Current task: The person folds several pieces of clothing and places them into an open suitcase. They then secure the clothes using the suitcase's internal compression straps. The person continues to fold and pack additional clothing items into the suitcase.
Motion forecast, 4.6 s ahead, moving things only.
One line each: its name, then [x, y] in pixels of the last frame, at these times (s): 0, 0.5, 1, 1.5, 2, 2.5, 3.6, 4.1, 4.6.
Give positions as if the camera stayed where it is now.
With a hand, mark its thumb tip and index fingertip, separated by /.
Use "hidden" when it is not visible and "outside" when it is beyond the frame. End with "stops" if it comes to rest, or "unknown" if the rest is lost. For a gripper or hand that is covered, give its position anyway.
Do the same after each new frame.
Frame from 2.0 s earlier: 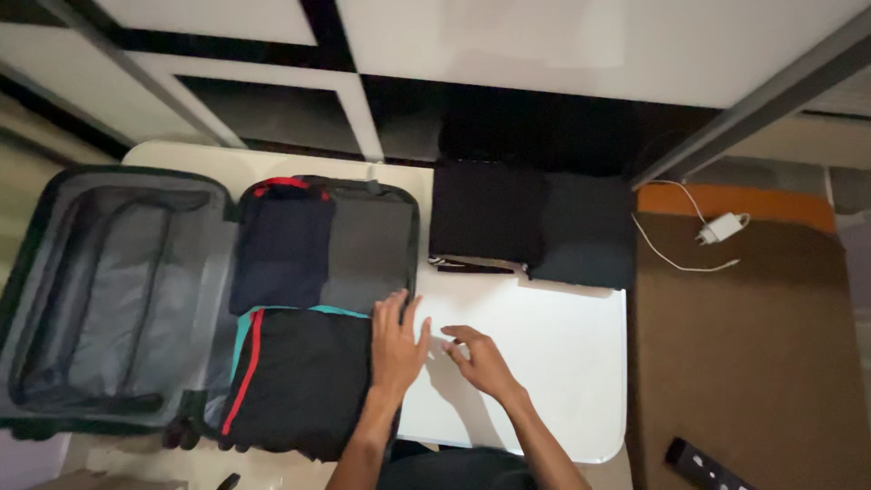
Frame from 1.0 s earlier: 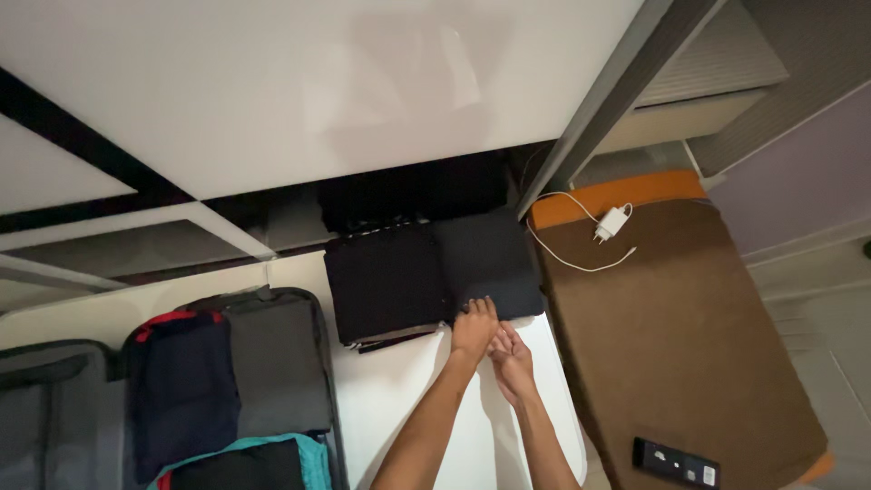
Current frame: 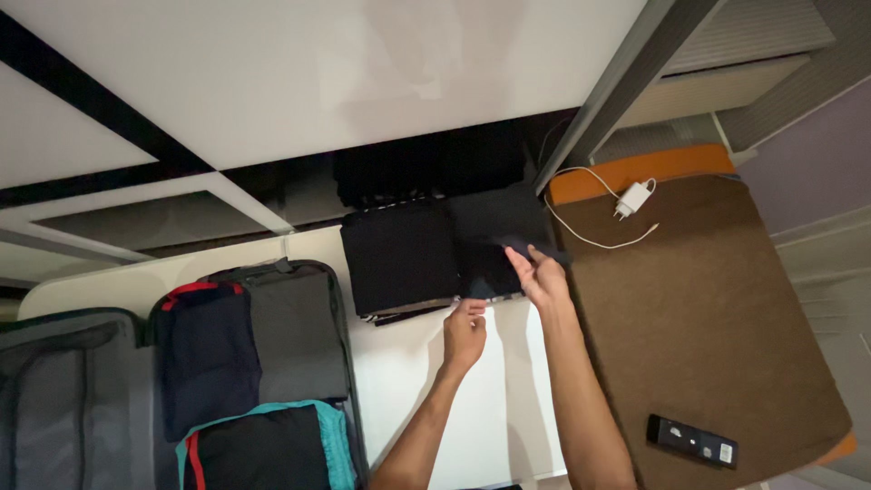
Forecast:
dark gray folded garment: [504, 237] [512, 245] [501, 250] [510, 256] [519, 246] [550, 314] [312, 340] [316, 328] [300, 338]
left hand: [478, 317]/[482, 304] [465, 260]/[494, 260] [485, 276]/[491, 274] [499, 286]/[505, 285] [492, 294]/[515, 307] [503, 297]/[515, 281] [309, 382]/[322, 363] [330, 373]/[335, 360] [318, 398]/[286, 378]
right hand: [532, 247]/[523, 244] [521, 290]/[508, 294] [514, 232]/[509, 215] [497, 221]/[496, 204] [524, 237]/[522, 220] [574, 315]/[572, 289] [317, 264]/[317, 244] [330, 273]/[328, 258] [326, 294]/[334, 261]

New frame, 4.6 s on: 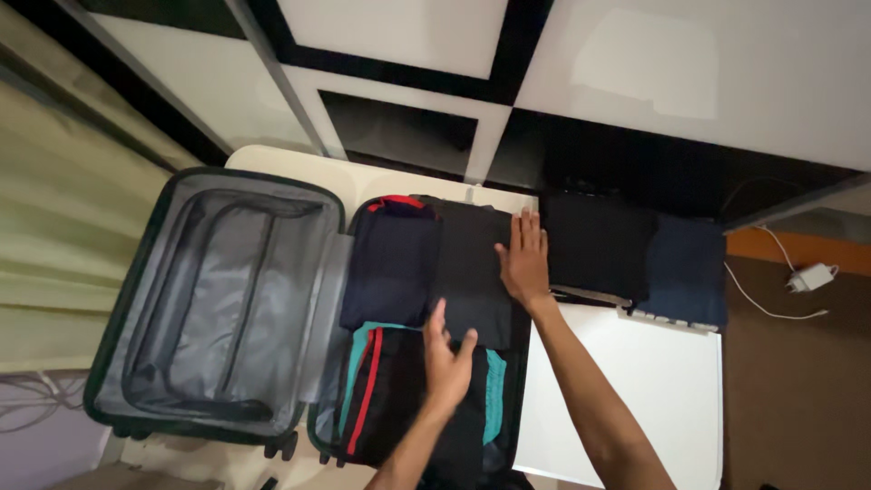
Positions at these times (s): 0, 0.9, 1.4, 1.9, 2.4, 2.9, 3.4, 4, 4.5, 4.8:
left hand: [472, 334]/[442, 305] [487, 247]/[485, 215] [485, 249]/[483, 215] [456, 332]/[452, 297] [436, 338]/[424, 329] [433, 341]/[425, 335] [432, 336]/[427, 333] [472, 341]/[477, 329] [477, 330]/[468, 317] [463, 336]/[452, 332]
right hand: [499, 243]/[518, 216] [489, 254]/[520, 227] [485, 254]/[518, 224] [483, 335]/[499, 297] [448, 333]/[452, 297] [442, 336]/[437, 304] [453, 338]/[451, 300] [512, 336]/[493, 302] [487, 335]/[494, 304] [482, 335]/[491, 301]

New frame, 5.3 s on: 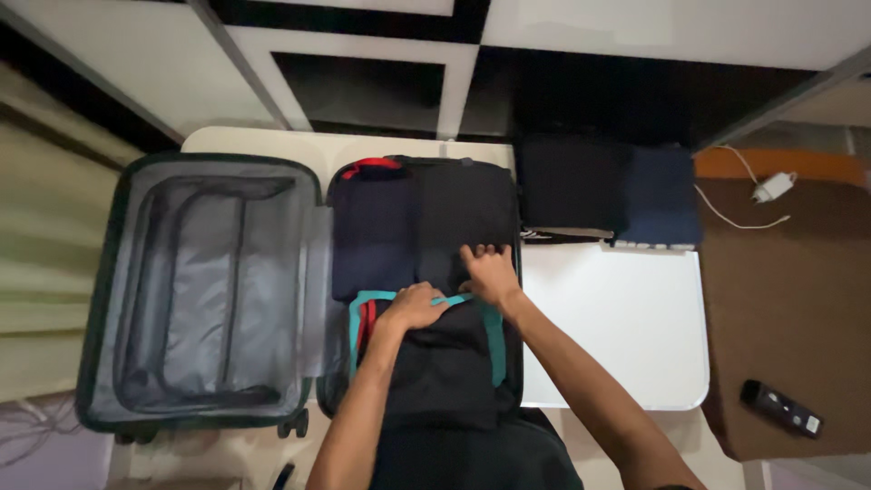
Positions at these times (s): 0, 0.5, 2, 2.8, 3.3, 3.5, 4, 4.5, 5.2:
left hand: [447, 303]/[444, 299] [439, 310]/[440, 298] [458, 310]/[456, 302] [433, 287]/[429, 279] [411, 322]/[408, 302] [377, 359]/[361, 333] [369, 337]/[350, 326] [406, 394]/[398, 362] [376, 425]/[393, 382]
right hand: [463, 290]/[469, 254] [493, 296]/[470, 255] [458, 309]/[433, 257] [498, 285]/[505, 273] [481, 301]/[483, 298] [449, 328]/[466, 309] [462, 319]/[472, 312] [412, 404]/[418, 352] [437, 426]/[418, 373]

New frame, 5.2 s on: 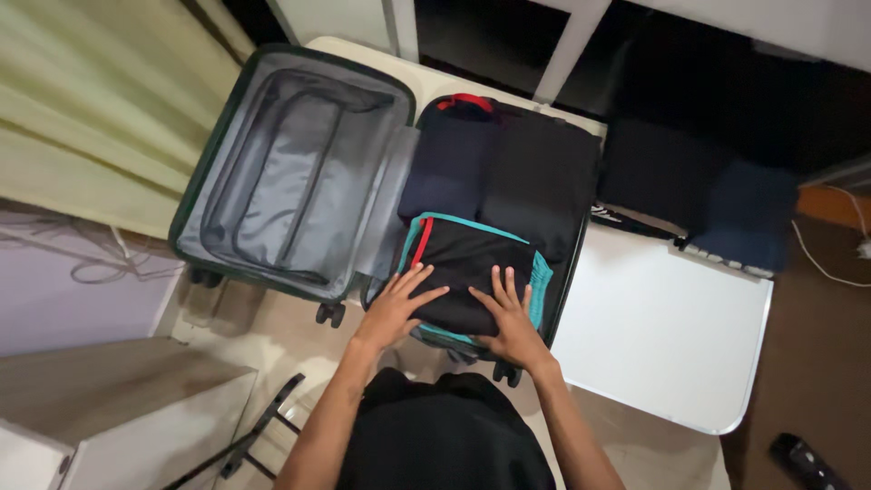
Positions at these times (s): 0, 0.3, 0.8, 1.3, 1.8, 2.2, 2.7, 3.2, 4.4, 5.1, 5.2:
left hand: [418, 325]/[446, 289] [427, 331]/[447, 289] [422, 345]/[437, 288] [451, 255]/[452, 226] [439, 211]/[441, 200] [435, 152]/[450, 129] [449, 157]/[445, 117] [450, 158]/[445, 128] [465, 158]/[467, 124] [459, 161]/[455, 128] [455, 171]/[453, 138]
right hand: [474, 344]/[471, 290] [470, 349]/[478, 290] [457, 345]/[488, 298] [485, 251]/[500, 236] [479, 211]/[492, 198] [462, 150]/[469, 123] [453, 149]/[466, 134] [457, 150]/[485, 123] [481, 146]/[492, 127] [469, 168]/[482, 137] [462, 173]/[482, 133]

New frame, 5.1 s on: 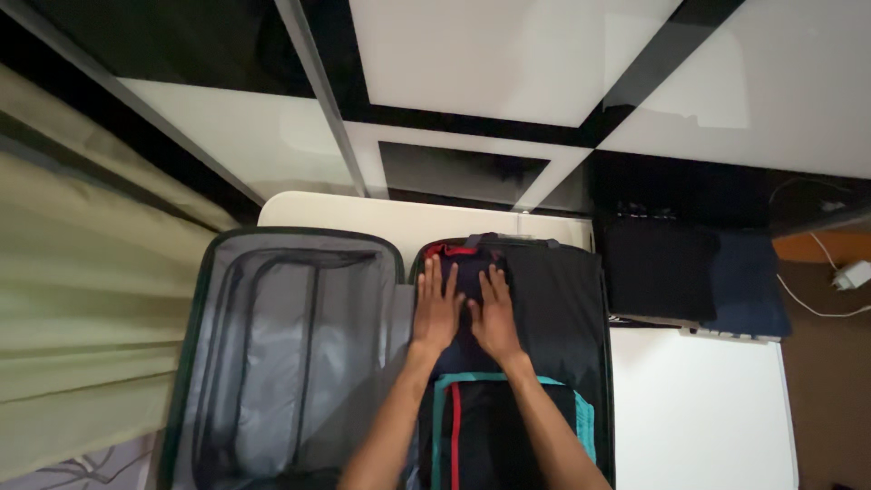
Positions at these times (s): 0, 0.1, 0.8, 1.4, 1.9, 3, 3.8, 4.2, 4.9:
navy blue folded shirt: [747, 283] [747, 283] [747, 283] [747, 283] [747, 283] [747, 283] [747, 283] [747, 283] [736, 265]
left hand: [463, 296]/[452, 263] [463, 310]/[453, 277] [485, 360]/[462, 298] [430, 356]/[453, 320] [499, 424]/[488, 383] [517, 432]/[507, 399] [700, 352]/[715, 336] [688, 296]/[690, 288] [704, 318]/[708, 305]
right hand: [476, 303]/[483, 271] [470, 309]/[482, 267] [463, 330]/[475, 286] [480, 370]/[469, 306] [505, 412]/[518, 366] [617, 487]/[614, 464] [741, 352]/[739, 332] [729, 327]/[726, 316] [746, 293]/[723, 293]

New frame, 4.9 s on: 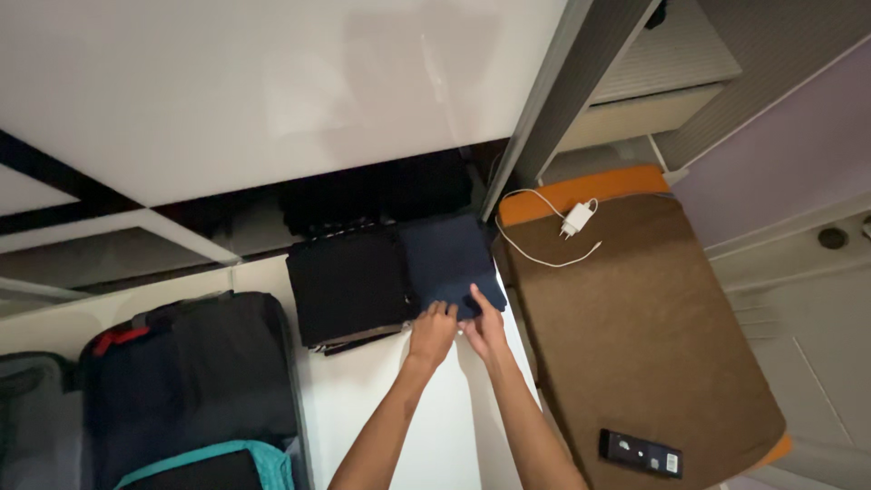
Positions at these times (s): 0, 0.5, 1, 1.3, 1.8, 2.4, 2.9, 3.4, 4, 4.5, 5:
navy blue folded shirt: [452, 268] [465, 309] [470, 358] [466, 384] [372, 456] [202, 488] [212, 382] [203, 391] stops
left hand: [449, 323]/[450, 310] [428, 347]/[428, 348] [446, 351]/[445, 336] [451, 374]/[441, 342] [336, 451]/[326, 415] [160, 478]/[156, 451] [173, 391]/[164, 376] [148, 385]/[150, 369] [188, 359]/[170, 328] stops
right hand: [473, 289]/[468, 293] [481, 341]/[482, 334] [485, 391]/[481, 379] [519, 405]/[487, 397] [408, 434]/[397, 425] [209, 459]/[225, 442] [242, 383]/[270, 360] [181, 384]/[187, 350] [181, 361]/[190, 325] [192, 361]/[197, 325] [185, 365]/[194, 327]

